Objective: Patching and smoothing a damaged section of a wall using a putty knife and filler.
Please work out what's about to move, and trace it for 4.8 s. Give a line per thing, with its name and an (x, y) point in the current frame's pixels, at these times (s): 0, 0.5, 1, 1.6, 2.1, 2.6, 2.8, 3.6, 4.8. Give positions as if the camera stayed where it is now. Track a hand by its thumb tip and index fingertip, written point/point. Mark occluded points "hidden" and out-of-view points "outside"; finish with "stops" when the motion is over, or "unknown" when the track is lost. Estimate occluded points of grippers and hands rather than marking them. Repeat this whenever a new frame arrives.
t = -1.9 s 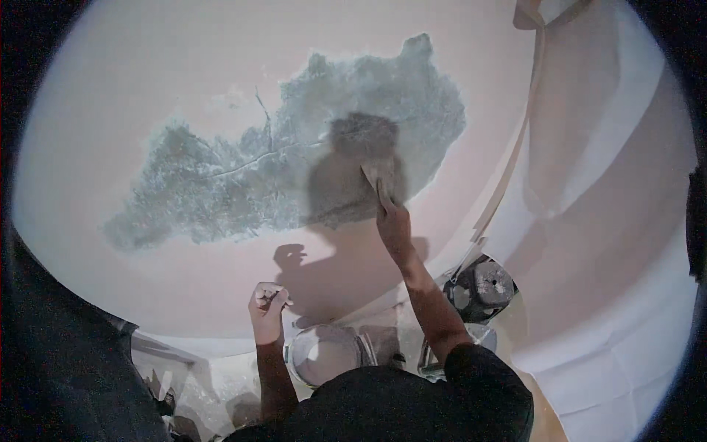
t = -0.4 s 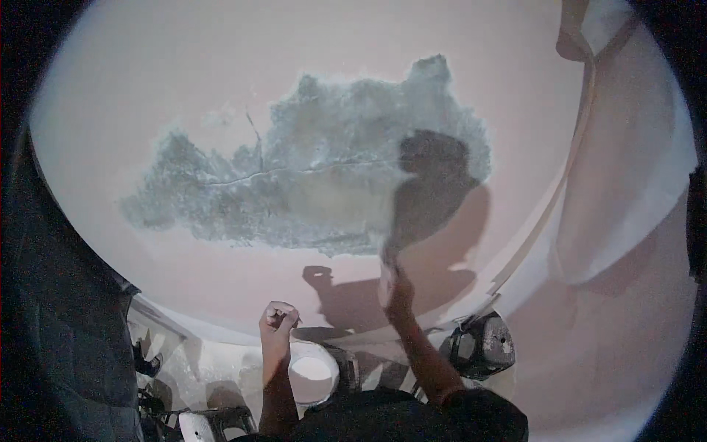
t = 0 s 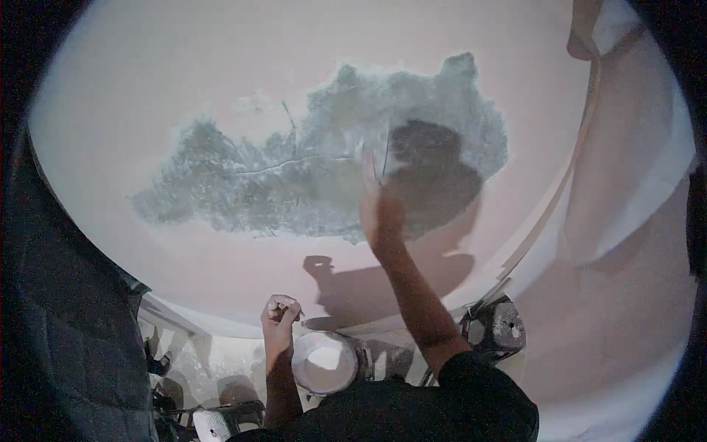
putty knife with orange handle: (378, 171) (365, 165) (356, 240) (309, 178) (282, 214) (252, 180) (239, 197) (195, 239) (310, 231)
left hand: (296, 306)/(291, 305) (254, 298)/(249, 298) (255, 299)/(250, 297) (240, 306)/(236, 305) (220, 309)/(218, 308) (199, 307)/(197, 307) (186, 303)/(185, 302) (185, 303)/(181, 303) (262, 327)/(258, 326)
right hand: (369, 195)/(374, 169) (356, 194)/(362, 164) (353, 256)/(354, 234) (313, 213)/(310, 182) (284, 234)/(280, 214) (251, 199)/(249, 173) (241, 211)/(240, 190) (195, 245)/(193, 232) (333, 255)/(330, 244)

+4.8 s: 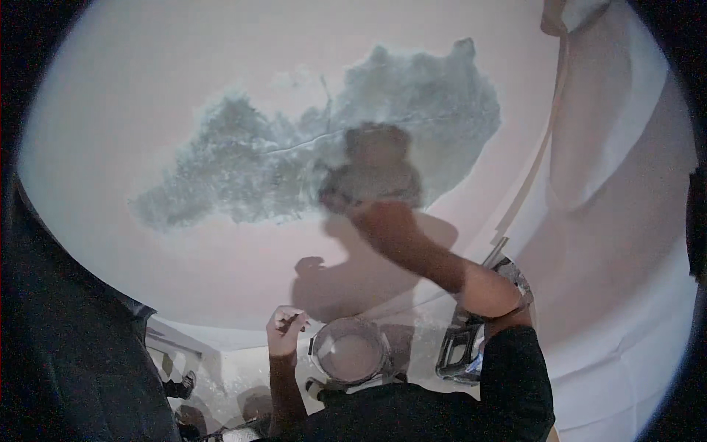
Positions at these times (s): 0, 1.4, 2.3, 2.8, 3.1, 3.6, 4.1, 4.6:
putty knife with orange handle: (340, 203) (448, 110) (457, 271) (473, 319) (460, 320) (457, 327) (446, 220) (442, 91)
left hand: (301, 315)/(297, 315) (309, 295)/(304, 298) (436, 291)/(432, 287) (431, 328)/(426, 322) (438, 348)/(434, 341) (461, 358)/(460, 342) (437, 249)/(445, 257) (444, 113)/(453, 124)
right hand: (368, 223)/(363, 214) (448, 123)/(447, 118) (457, 286)/(456, 277) (469, 332)/(467, 323) (461, 333)/(460, 328) (456, 341)/(459, 335) (445, 226)/(436, 213) (437, 88)/(438, 96)

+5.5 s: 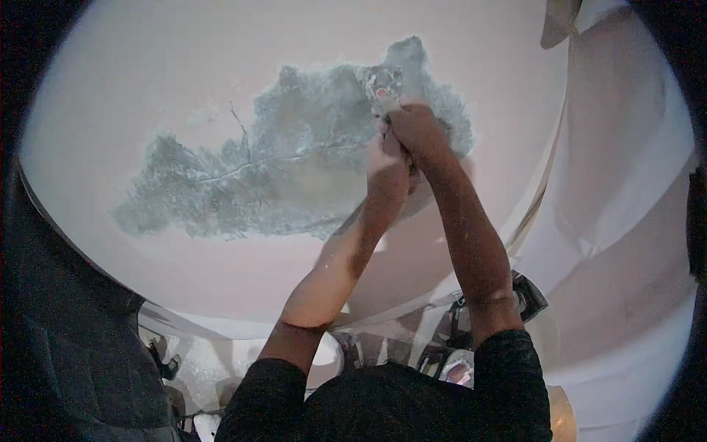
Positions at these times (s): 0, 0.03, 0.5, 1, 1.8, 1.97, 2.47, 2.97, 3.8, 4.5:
putty knife with orange handle: (384, 97) (382, 95) (384, 94) (387, 94) (390, 96) (382, 96) (384, 97) (386, 93) (367, 192) (381, 187)
left hand: (384, 121)/(407, 140) (383, 120)/(406, 138) (385, 120)/(405, 139) (391, 117)/(412, 135) (408, 123)/(415, 126) (409, 125)/(417, 119) (413, 144)/(410, 120) (401, 123)/(409, 127) (387, 222)/(387, 232) (455, 260)/(414, 247)
right hand: (381, 92)/(385, 123) (381, 92)/(384, 123) (379, 96)/(381, 123) (381, 88)/(385, 111) (379, 90)/(380, 95) (372, 92)/(384, 95) (379, 106)/(383, 96) (377, 93)/(385, 101) (425, 288)/(419, 281) (506, 225)/(439, 204)

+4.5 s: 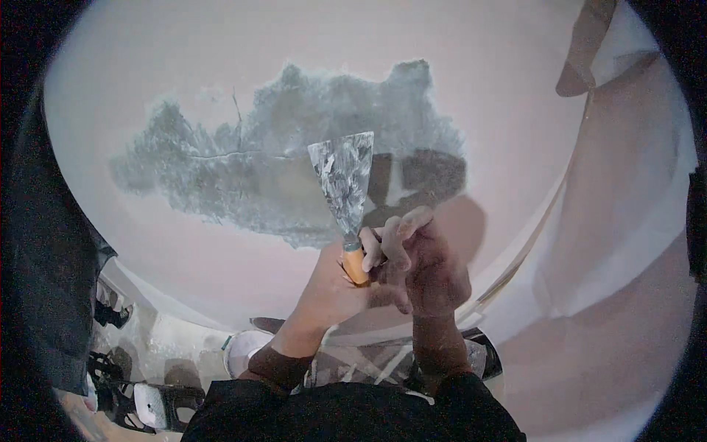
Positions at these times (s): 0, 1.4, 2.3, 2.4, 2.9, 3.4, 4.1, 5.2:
putty knife with orange handle: (347, 201) (290, 213) (335, 217) (344, 228) (355, 246) (335, 175) (384, 142) (380, 120)
left hand: (407, 294)/(367, 270) (379, 271)/(340, 266) (380, 286)/(353, 283) (385, 302)/(362, 294) (380, 317)/(369, 308) (377, 241)/(357, 237) (373, 205)/(368, 198) (367, 149)/(385, 154)
right hand: (467, 266)/(399, 230) (497, 301)/(421, 214) (378, 344)/(399, 262) (338, 305)/(325, 281) (387, 407)/(349, 380) (391, 250)/(394, 226) (395, 146)/(374, 153) (374, 133)/(374, 142)

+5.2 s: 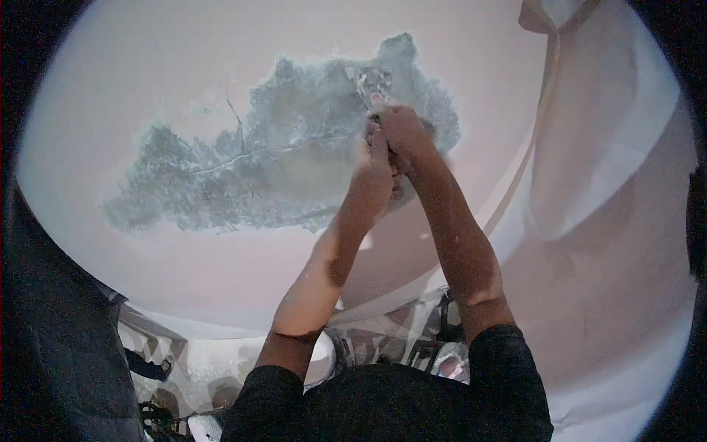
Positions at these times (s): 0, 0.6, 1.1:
right hand: (371, 107)/(370, 115) (370, 89)/(373, 111) (376, 94)/(372, 119)

